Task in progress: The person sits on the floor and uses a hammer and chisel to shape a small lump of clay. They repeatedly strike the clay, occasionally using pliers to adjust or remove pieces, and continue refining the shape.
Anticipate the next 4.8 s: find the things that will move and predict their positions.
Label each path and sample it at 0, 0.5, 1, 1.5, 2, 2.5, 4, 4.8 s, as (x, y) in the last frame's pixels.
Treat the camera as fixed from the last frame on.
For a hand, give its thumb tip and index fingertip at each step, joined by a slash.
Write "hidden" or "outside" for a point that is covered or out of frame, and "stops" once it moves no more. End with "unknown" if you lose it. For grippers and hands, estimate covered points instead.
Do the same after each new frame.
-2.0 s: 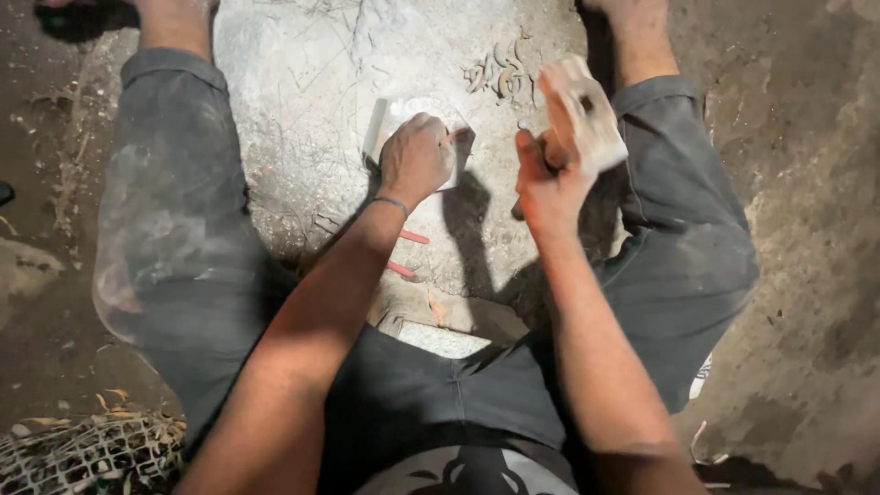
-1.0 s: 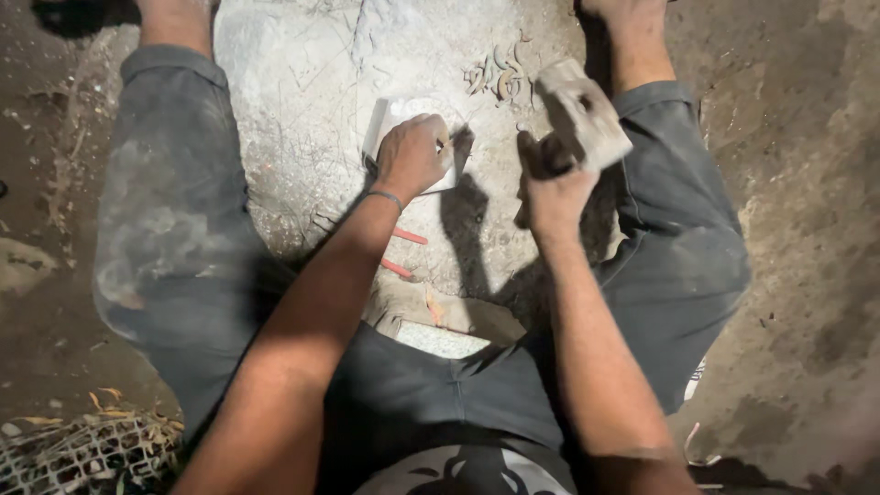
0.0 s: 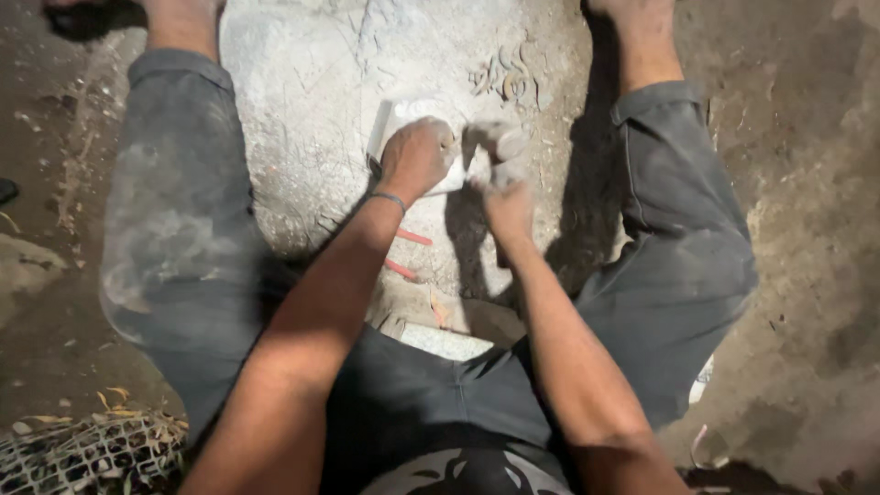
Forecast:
metal-headed hammer: (502, 162) (513, 161) (502, 162) (510, 166) (505, 161) (511, 156) (535, 157) (450, 241)
small thin copper-colored piece: (452, 142) (461, 137) (455, 140) (462, 140) (459, 139) (461, 138) (470, 135) (496, 146)
left hand: (450, 150)/(445, 149) (454, 148)/(445, 145) (454, 147)/(444, 144) (452, 148)/(445, 147) (454, 147)/(445, 147) (446, 145)/(448, 147) (447, 146)/(447, 147) (482, 162)/(479, 160)
right hand: (477, 176)/(491, 188) (487, 175)/(501, 194) (478, 174)/(491, 190) (488, 175)/(501, 187) (483, 176)/(495, 182) (488, 171)/(502, 181) (500, 165)/(508, 168) (496, 162)/(485, 160)

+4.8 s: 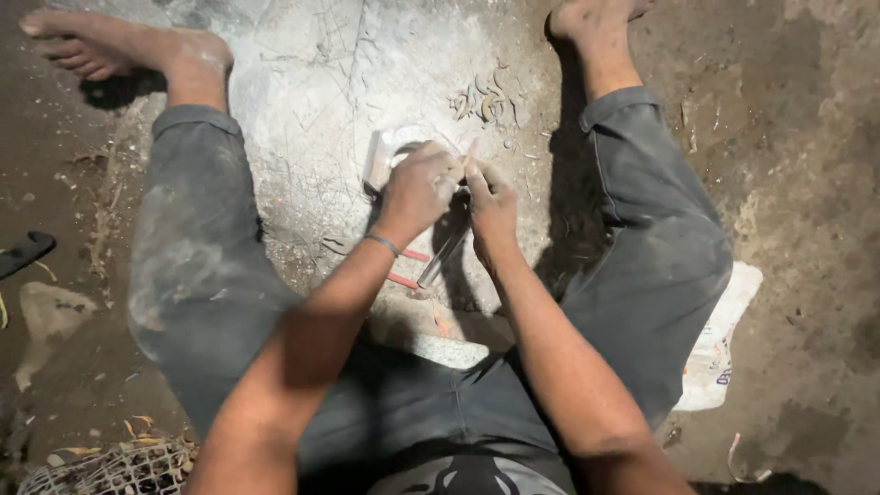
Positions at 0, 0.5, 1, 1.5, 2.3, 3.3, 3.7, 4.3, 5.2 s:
small thin copper-colored piece: (469, 154) (455, 159) (439, 164) (423, 169) (428, 153) hidden hidden (421, 166) (394, 126)
left hand: (455, 170)/(453, 168) (366, 161)/(356, 158) (372, 142)/(364, 137) (410, 173)/(420, 164) (399, 155)/(406, 148) (397, 156)/(396, 145) (395, 156)/(396, 154) (422, 176)/(431, 163) (400, 131)/(408, 126)
right hand: (472, 169)/(462, 169) (443, 183)/(448, 183) (440, 180)/(445, 181) (430, 174)/(444, 167) (438, 175)/(441, 164) (435, 191)/(439, 180) (429, 188)/(437, 192) (426, 220)/(441, 220) (380, 289)/(394, 282)

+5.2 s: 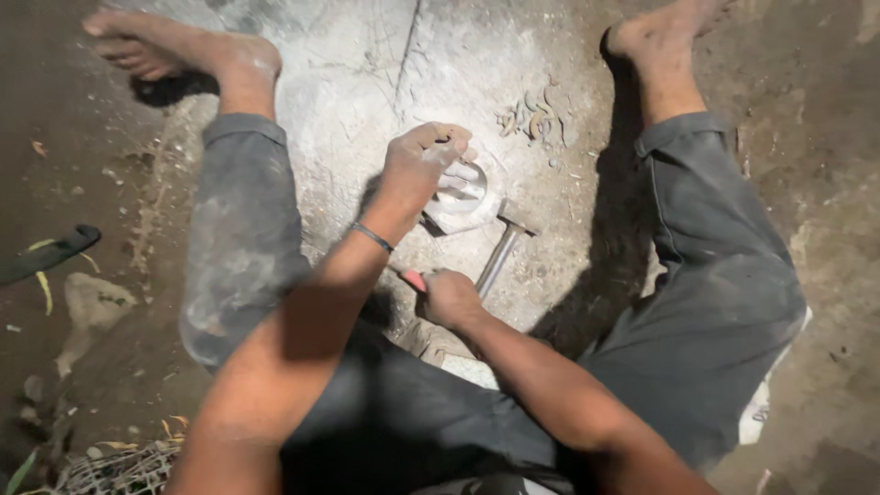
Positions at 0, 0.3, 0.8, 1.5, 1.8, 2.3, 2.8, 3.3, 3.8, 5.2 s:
red-handled pliers: (415, 281) (489, 224) (486, 210) (486, 202) (490, 206) (485, 207) (481, 206) (476, 215) (460, 258) (501, 236)
small thin copper-colored piece: (455, 139) (454, 134) (460, 140) (457, 126) (460, 129) (454, 135) (456, 137) (447, 148) hidden (406, 87)
left hand: (461, 144)/(467, 139) (457, 135)/(457, 128) (457, 134)/(455, 127) (459, 129)/(455, 121) (453, 122)/(452, 122) (456, 128)/(452, 125) (459, 133)/(452, 129) (449, 129)/(453, 129) (406, 113)/(411, 115) (410, 105)/(411, 90)
right hand: (419, 297)/(432, 291) (471, 255)/(471, 251) (471, 237)/(477, 227) (471, 227)/(474, 221) (474, 231)/(479, 226) (477, 234)/(483, 238) (471, 237)/(499, 257) (465, 246)/(471, 247) (454, 289)/(462, 299) (490, 261)/(508, 292)

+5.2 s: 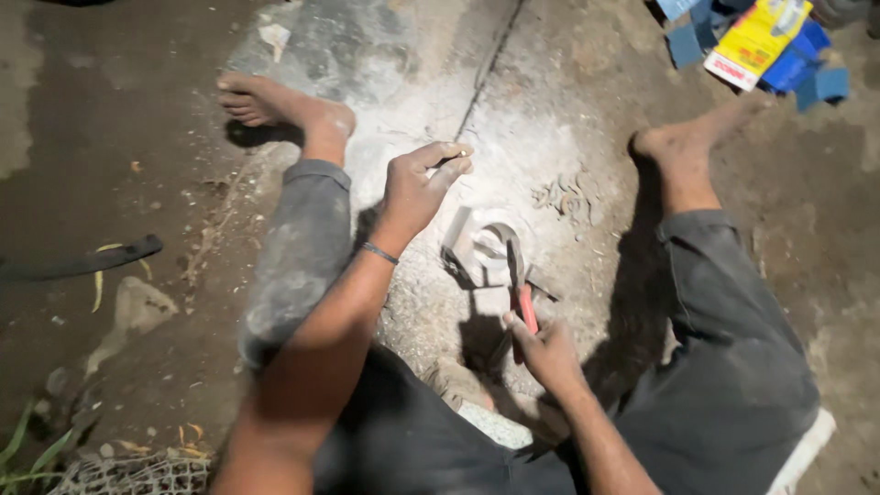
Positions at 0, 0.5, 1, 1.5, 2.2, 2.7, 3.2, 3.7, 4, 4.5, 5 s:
metal-headed hammer: (523, 311) (523, 311) (523, 311) (550, 285) (482, 229) (495, 226) (480, 227) (493, 224) (491, 236) (504, 240) (506, 218)
red-handled pliers: (523, 294) (543, 281) (486, 324) stops
small thin copper-colored piece: (463, 153) (506, 208) (484, 202) (470, 217) (465, 219) (461, 226) (469, 222) (468, 220) (473, 222) stops
left hand: (464, 167)/(467, 156) (506, 213)/(514, 201) (476, 208)/(482, 203) (466, 221)/(453, 220) (455, 219)/(457, 218) (457, 223)/(455, 220) (453, 224)/(455, 217) (465, 225)/(459, 221) (450, 220)/(460, 219) (455, 228)/(458, 225) (451, 225)/(455, 224)
right hand: (508, 317)/(521, 349) (524, 304)/(530, 291) (506, 319)/(521, 325) (544, 296)/(556, 305) (505, 253)/(507, 255) (511, 243)/(514, 258) (504, 251)/(506, 249) (508, 241)/(510, 258) (498, 251)/(497, 244) (509, 256)/(505, 245) (510, 248)/(509, 252)

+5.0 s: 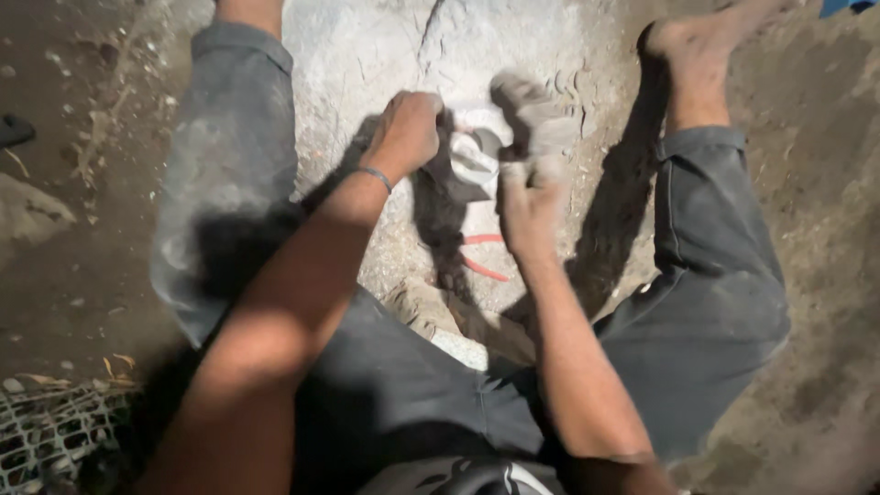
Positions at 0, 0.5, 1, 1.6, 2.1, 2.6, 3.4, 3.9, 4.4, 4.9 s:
metal-headed hammer: (529, 140) (527, 145) (530, 145) (530, 158) (517, 164) (481, 159) (446, 253) stops
small thin copper-colored piece: (459, 129) (454, 129) (456, 132) (461, 130) (459, 129) hidden hidden hidden hidden (535, 132)
left hand: (432, 127)/(437, 126) (435, 123)/(438, 123) (435, 122)/(437, 121) (431, 123)/(440, 120) (436, 123)/(439, 123) (438, 128)/(440, 122) (489, 85)/(480, 83) (493, 90)/(484, 89) (505, 122)/(480, 123) (531, 138)/(534, 131)
right hand: (506, 167)/(503, 170) (506, 162)/(508, 170) (506, 167)/(512, 183) (501, 167)/(506, 151) (498, 175)/(500, 157) (483, 175)/(490, 171) (538, 173)/(545, 159) (501, 189)/(511, 188) (513, 175)/(520, 176) (511, 172)/(517, 158)

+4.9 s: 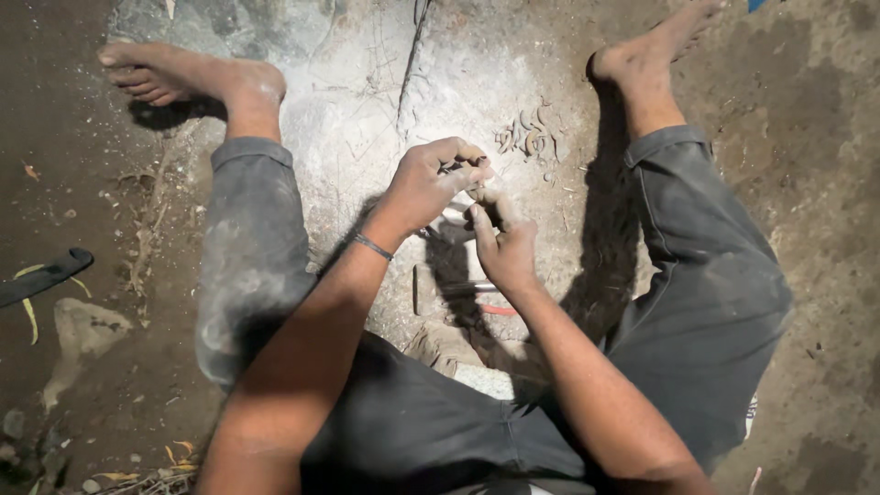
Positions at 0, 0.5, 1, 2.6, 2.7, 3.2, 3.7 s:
red-handled pliers: (481, 298) (499, 272) (496, 273) (518, 241) (506, 237) (443, 200) (414, 204)
small thin copper-colored piece: (483, 165) (433, 111) (441, 125) hidden hidden (390, 120) (394, 134)
left hand: (479, 171)/(482, 164) (436, 124)/(442, 117) (439, 133)/(440, 124) (385, 104)/(396, 93) (382, 96)/(397, 94) (387, 103)/(401, 98) (391, 112)/(394, 117)
right hand: (474, 204)/(476, 190) (482, 286)/(485, 265) (482, 282)/(479, 274) (533, 267)/(513, 246) (516, 257)/(493, 229) (448, 237)/(442, 212) (409, 240)/(409, 252)

